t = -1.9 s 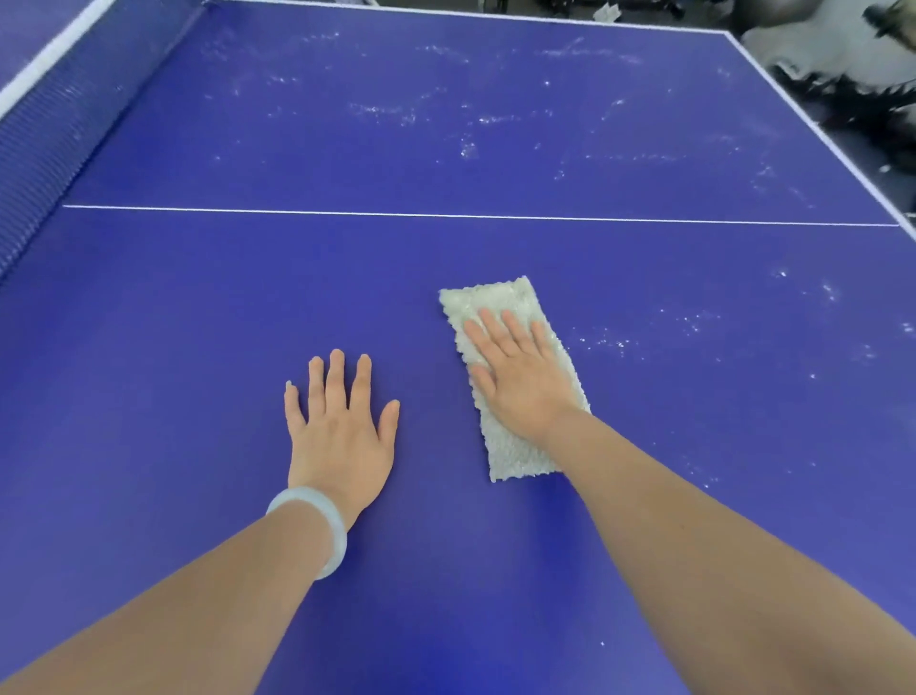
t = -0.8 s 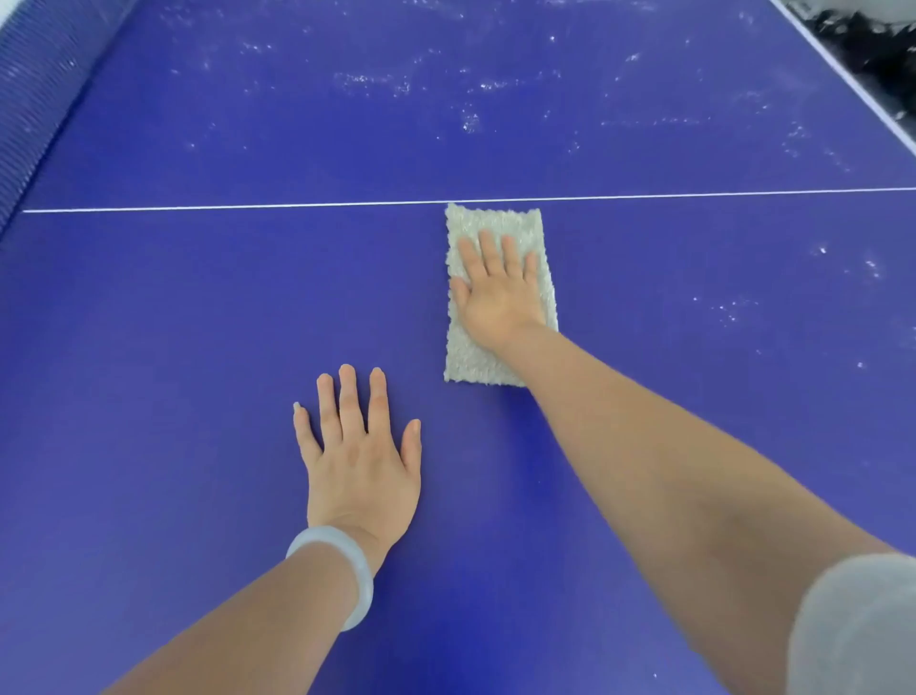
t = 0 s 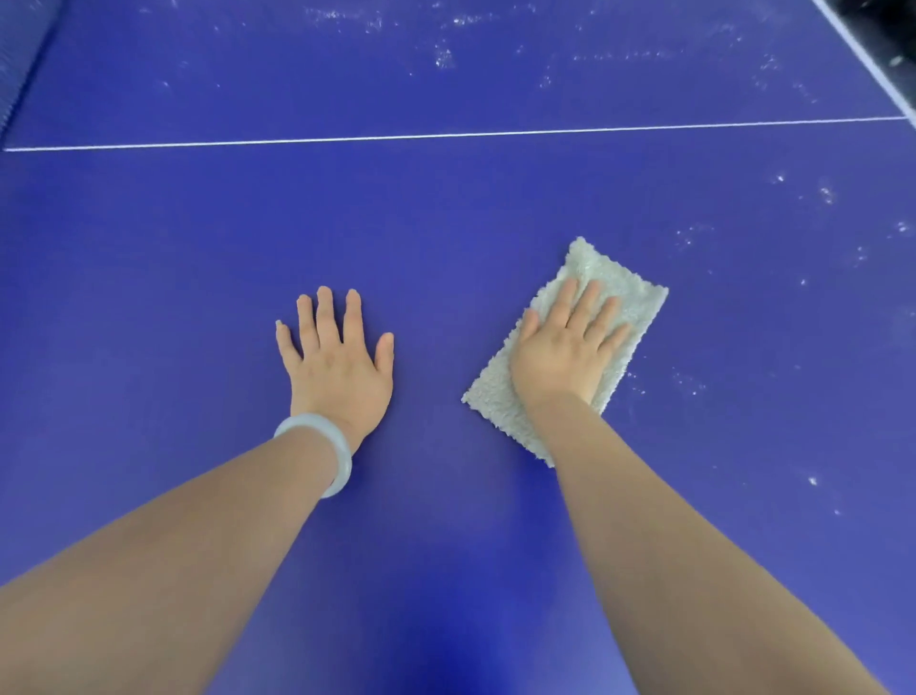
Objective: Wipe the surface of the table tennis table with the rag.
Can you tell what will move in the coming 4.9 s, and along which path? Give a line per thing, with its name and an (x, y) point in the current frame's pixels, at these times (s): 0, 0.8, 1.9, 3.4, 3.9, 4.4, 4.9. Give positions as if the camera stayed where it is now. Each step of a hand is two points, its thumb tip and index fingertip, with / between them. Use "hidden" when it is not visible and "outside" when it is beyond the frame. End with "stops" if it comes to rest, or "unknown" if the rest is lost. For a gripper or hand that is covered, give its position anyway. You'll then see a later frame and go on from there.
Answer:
pale green rag: (567, 351) (555, 516) outside outside outside (839, 513) (821, 518)
left hand: (381, 338)/(345, 299) (447, 489)/(417, 429) (468, 646)/(433, 566) (693, 588)/(631, 524) stops
right hand: (537, 315)/(580, 283) (504, 496)/(516, 429) outside/(557, 623) outside (877, 550)/(874, 482) (793, 494)/(785, 432) (779, 503)/(769, 438)

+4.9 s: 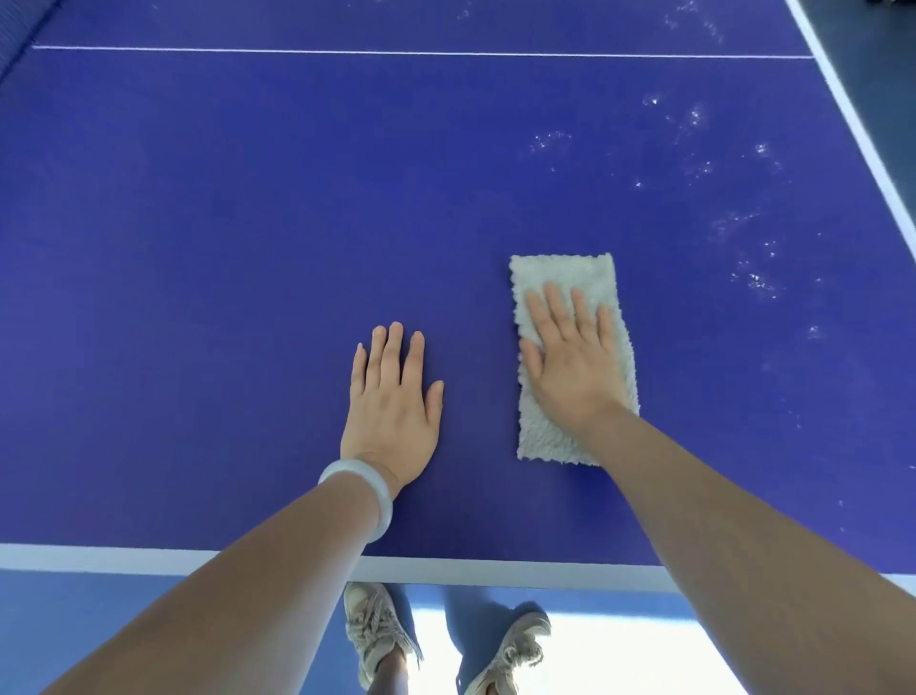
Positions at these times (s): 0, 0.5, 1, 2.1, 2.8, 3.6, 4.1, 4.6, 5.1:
pale green rag: (574, 358) (645, 482) (739, 501) (856, 507) outside (843, 354) (809, 333) (808, 355) (838, 354)
left hand: (433, 377)/(411, 336) (532, 370)/(499, 330) (545, 377)/(504, 336) (672, 388)/(642, 343) (672, 386)/(640, 342) (663, 382)/(647, 337) (659, 371)/(652, 328) (686, 303)/(670, 268) (692, 306)/(668, 274)
right hand: (535, 338)/(544, 290) (599, 461)/(600, 403) (698, 478)/(695, 421) (807, 472)/(807, 417) (875, 452)/(871, 403) (807, 322)/(809, 283) (772, 309)/(770, 265) (768, 338)/(755, 294) (793, 336)/(783, 292)

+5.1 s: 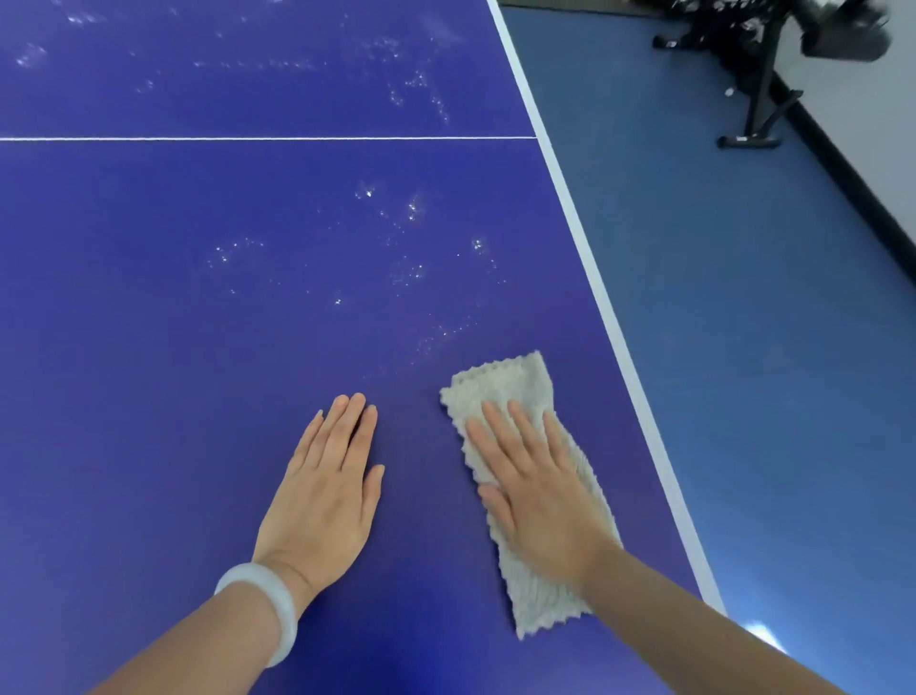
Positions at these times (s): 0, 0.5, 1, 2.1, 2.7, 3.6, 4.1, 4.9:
pale green rag: (534, 494) (568, 435) (483, 505) (299, 447) (296, 399) (250, 297) (295, 358) (443, 382)
left hand: (375, 463)/(364, 414) (379, 458)/(368, 409) (161, 477)/(133, 447) (82, 503)/(61, 471) (105, 410)/(59, 376) (123, 395)/(64, 371) (123, 398)/(65, 371) (212, 426)/(165, 392)
right hand: (492, 477)/(485, 420) (535, 406)/(542, 358) (438, 488)/(445, 433) (245, 443)/(249, 385) (248, 385)/(256, 333) (200, 287)/(206, 240) (247, 341)/(260, 290) (413, 375)/(393, 327)

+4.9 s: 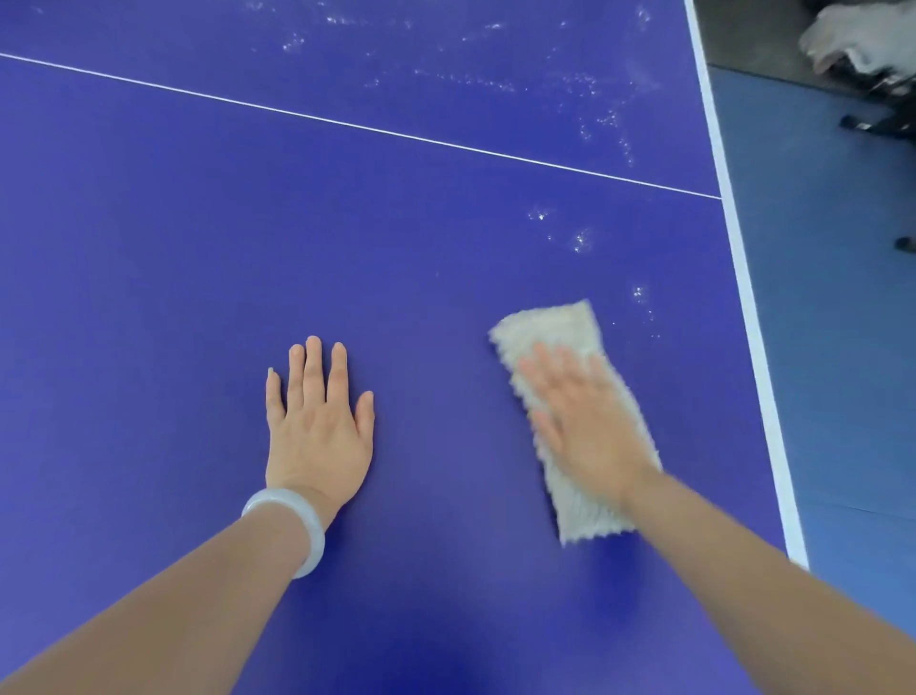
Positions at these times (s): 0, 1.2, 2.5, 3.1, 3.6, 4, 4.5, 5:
pale green rag: (578, 421) (574, 361) (543, 284) (599, 258) (627, 293) (690, 347) (723, 285) (713, 348)
left hand: (362, 394)/(330, 350) (362, 308)/(322, 275) (455, 274)/(427, 246) (459, 278)/(429, 245) (460, 276)/(428, 243) (516, 298)/(508, 265) (559, 326)/(536, 289) (558, 326)/(534, 294)
right hand: (550, 405)/(540, 352) (547, 325)/(565, 288) (511, 257)/(523, 222) (565, 235)/(574, 202) (592, 271)/(597, 238) (658, 317)/(669, 282) (702, 257)/(707, 228) (677, 321)/(679, 286)

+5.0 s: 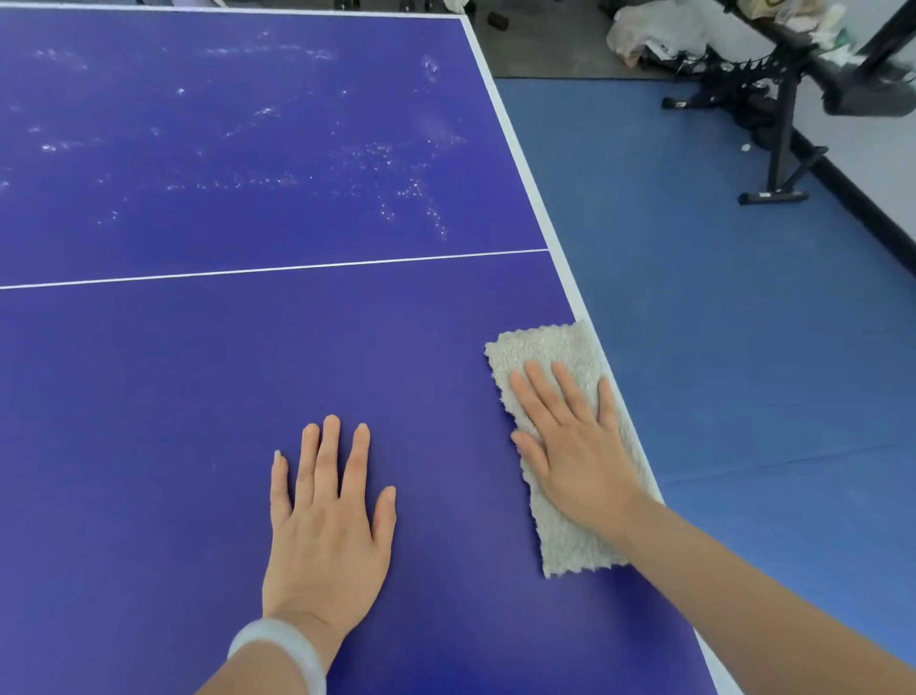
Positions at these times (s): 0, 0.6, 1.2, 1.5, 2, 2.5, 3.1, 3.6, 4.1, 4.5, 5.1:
pale green rag: (572, 449) (448, 401) (530, 332) (414, 458) (211, 622) outside outside outside outside outside outside
left hand: (382, 490)/(353, 442) (381, 487)/(353, 436) (370, 480)/(339, 431) (315, 518)/(290, 467) outside outside outside outside outside outside outside
right hand: (523, 429)/(520, 377) (407, 402)/(388, 355) (498, 305)/(507, 268) (363, 466)/(341, 411) (149, 661)/(105, 602) outside outside outside outside outside outside

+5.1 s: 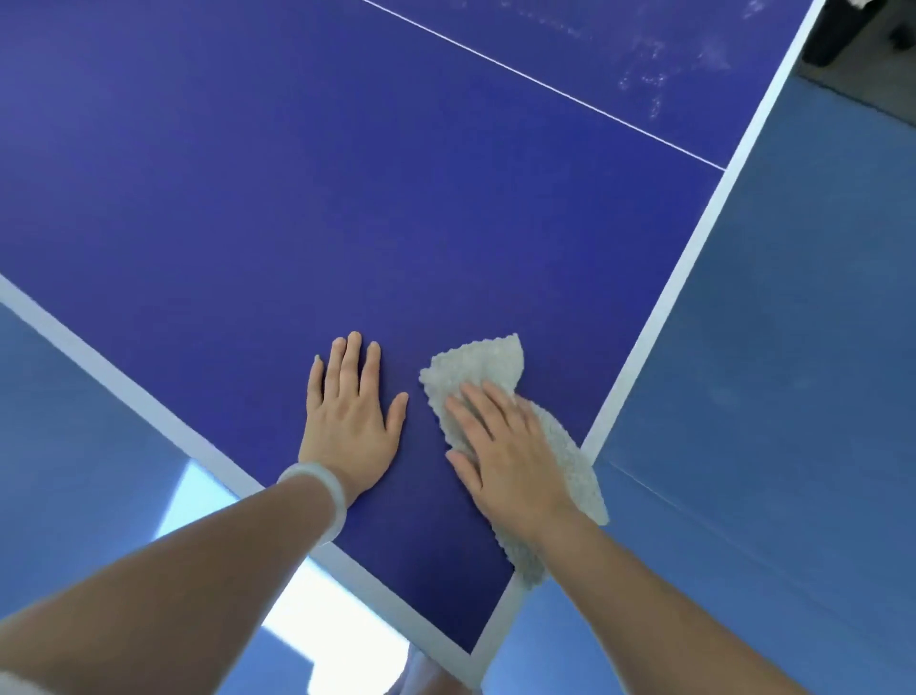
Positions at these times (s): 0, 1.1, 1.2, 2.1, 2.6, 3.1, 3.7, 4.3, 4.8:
pale green rag: (512, 453) (659, 239) (678, 206) (678, 134) (682, 128) (669, 119) (683, 100) (626, 79) (602, 57)
left hand: (399, 390)/(368, 345) (557, 247)/(499, 239) (563, 240)/(498, 238) (569, 183)/(525, 177) (612, 136)/(563, 133) (612, 131)/(560, 133) (605, 132)/(569, 131) (607, 126)/(568, 131) (611, 121)/(568, 134)
right hand: (455, 447)/(458, 401) (632, 239)/(617, 210) (650, 206)/(641, 177) (652, 141)/(625, 118) (655, 137)/(628, 117) (640, 125)/(615, 102) (666, 111)/(635, 96) (604, 80)/(579, 61) (587, 64)/(560, 46)

